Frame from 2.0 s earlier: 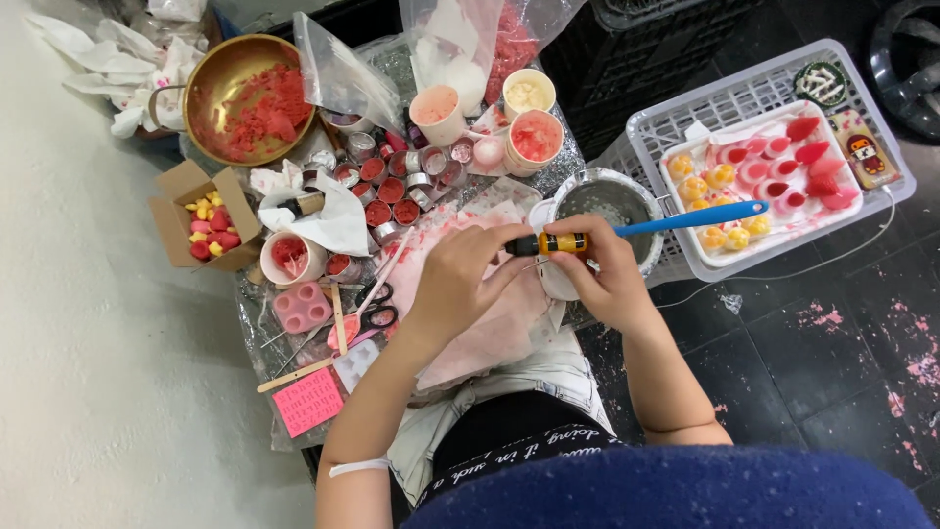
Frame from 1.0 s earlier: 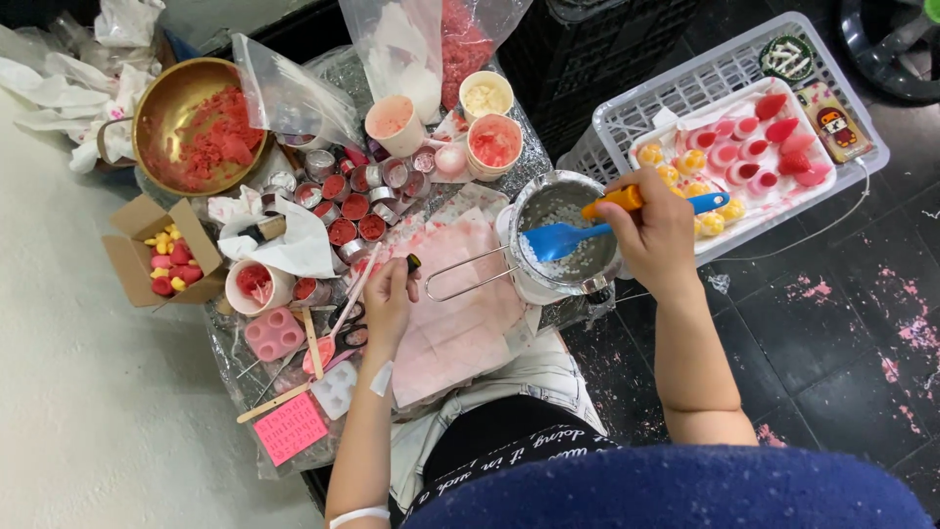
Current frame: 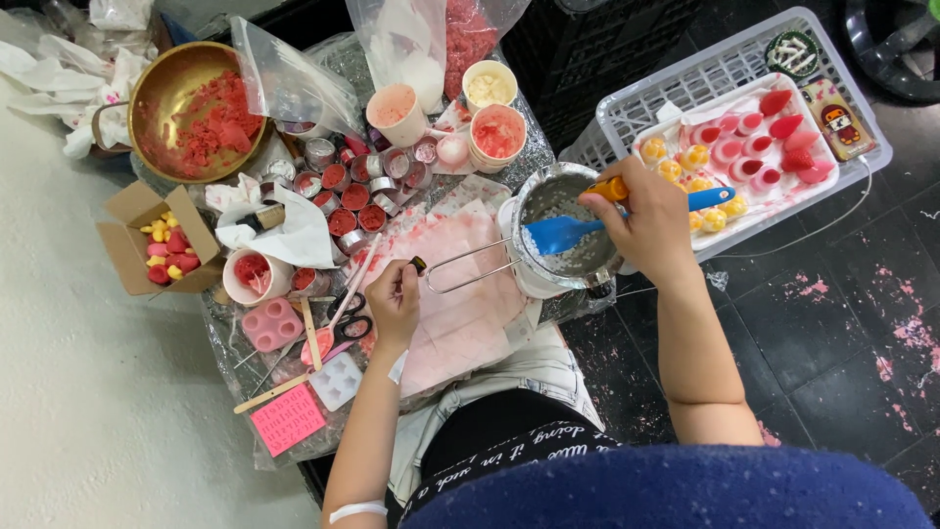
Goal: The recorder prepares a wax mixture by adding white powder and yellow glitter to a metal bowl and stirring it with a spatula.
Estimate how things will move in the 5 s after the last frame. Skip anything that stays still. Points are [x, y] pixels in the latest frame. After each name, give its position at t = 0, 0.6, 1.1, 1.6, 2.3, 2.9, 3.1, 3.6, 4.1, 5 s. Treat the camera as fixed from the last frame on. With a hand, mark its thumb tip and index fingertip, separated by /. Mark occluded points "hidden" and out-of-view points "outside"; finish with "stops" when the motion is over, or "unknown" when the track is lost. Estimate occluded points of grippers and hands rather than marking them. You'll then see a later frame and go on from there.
small orange dye bottle: [607, 191] [611, 186] [583, 230] [576, 229] [577, 228] [620, 210] [608, 210] [570, 237] [556, 251] [545, 248]
black bottle cap: [417, 264] [418, 265] [419, 263] [417, 263] [416, 264] [400, 255] [385, 235] [514, 255] [523, 256] [514, 249]
left hand: [411, 265]/[415, 271] [411, 266]/[415, 270] [412, 265]/[415, 270] [411, 265]/[414, 269] [410, 265]/[414, 270] [395, 260]/[404, 266] [383, 245]/[388, 240] [520, 275]/[513, 247] [522, 260]/[516, 263] [523, 268]/[519, 237]
right hand: [579, 196]/[607, 180] [581, 192]/[609, 177] [560, 243]/[583, 221] [552, 243]/[573, 223] [554, 244]/[575, 224] [606, 213]/[612, 196] [602, 215]/[605, 195] [569, 246]/[566, 223] [552, 260]/[556, 252] [548, 259]/[551, 242]

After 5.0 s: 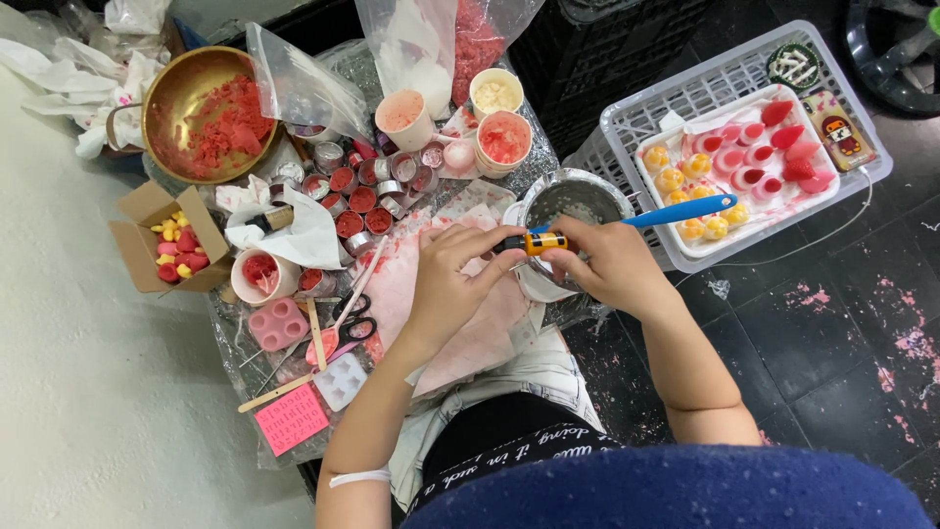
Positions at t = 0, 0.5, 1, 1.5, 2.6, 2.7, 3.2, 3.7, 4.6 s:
small orange dye bottle: [545, 242] [550, 242] [406, 200] [413, 206] stops
black bottle cap: [515, 242] [523, 247] [459, 213] [407, 185] stops
blue silicone spatula: [637, 222] [637, 222] [637, 222] [664, 204] [619, 209] [623, 221] [653, 198] [623, 224] [617, 228]
left hand: [524, 262]/[520, 232] [529, 267]/[527, 232] [412, 209]/[402, 191] [510, 284]/[493, 238] [509, 292]/[504, 254] stops
right hand: [547, 255]/[551, 239] [547, 244]/[545, 244] [728, 242]/[744, 230] [681, 203]/[688, 195] [655, 173]/[644, 207] [651, 178]/[642, 217] [674, 153]/[665, 165] [631, 214]/[627, 225] [639, 188]/[630, 224]

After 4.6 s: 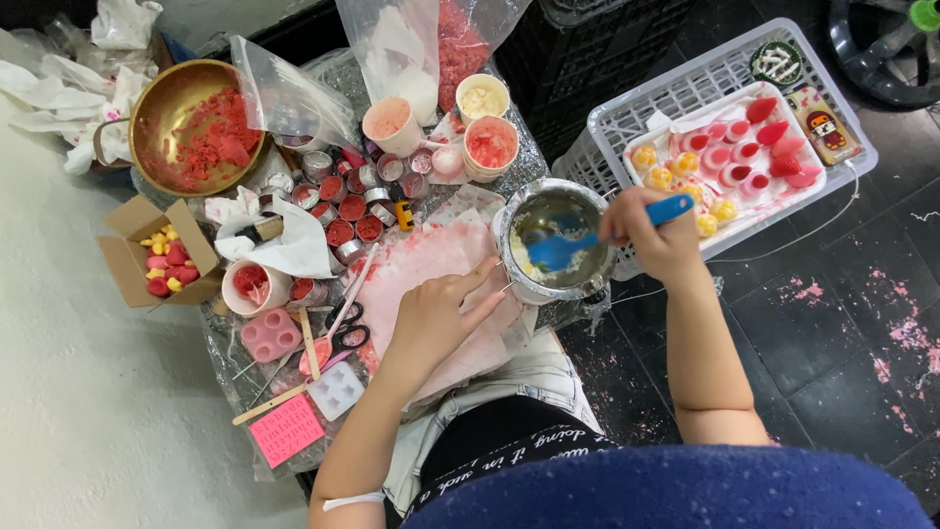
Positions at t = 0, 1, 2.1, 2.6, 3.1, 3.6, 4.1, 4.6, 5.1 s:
blue silicone spatula: [605, 234] [614, 239] [620, 230] [617, 248] [613, 233] [613, 227] [638, 233] [607, 241] [642, 215]
right hand: [628, 192]/[621, 227] [639, 199]/[626, 237] [622, 212]/[620, 234] [625, 213]/[620, 249] [634, 200]/[617, 239] [622, 200]/[615, 230] [630, 224]/[640, 227] [620, 216]/[613, 238] [645, 187]/[639, 195]

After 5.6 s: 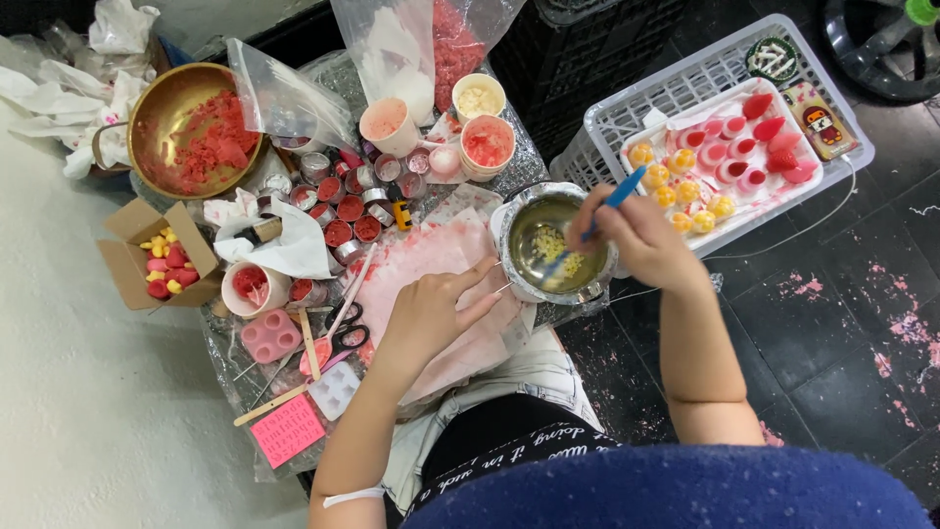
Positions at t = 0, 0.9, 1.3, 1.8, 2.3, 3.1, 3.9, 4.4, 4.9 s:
blue silicone spatula: [593, 225] [622, 217] [625, 224] [630, 237] [625, 219] [617, 218] [605, 232] [612, 226] [627, 223]
right hand: [598, 212]/[585, 227] [617, 194]/[627, 213] [615, 197]/[622, 214] [613, 220]/[627, 227] [618, 192]/[613, 212] [610, 187]/[601, 213] [601, 199]/[599, 223] [615, 190]/[609, 217] [624, 191]/[613, 216]

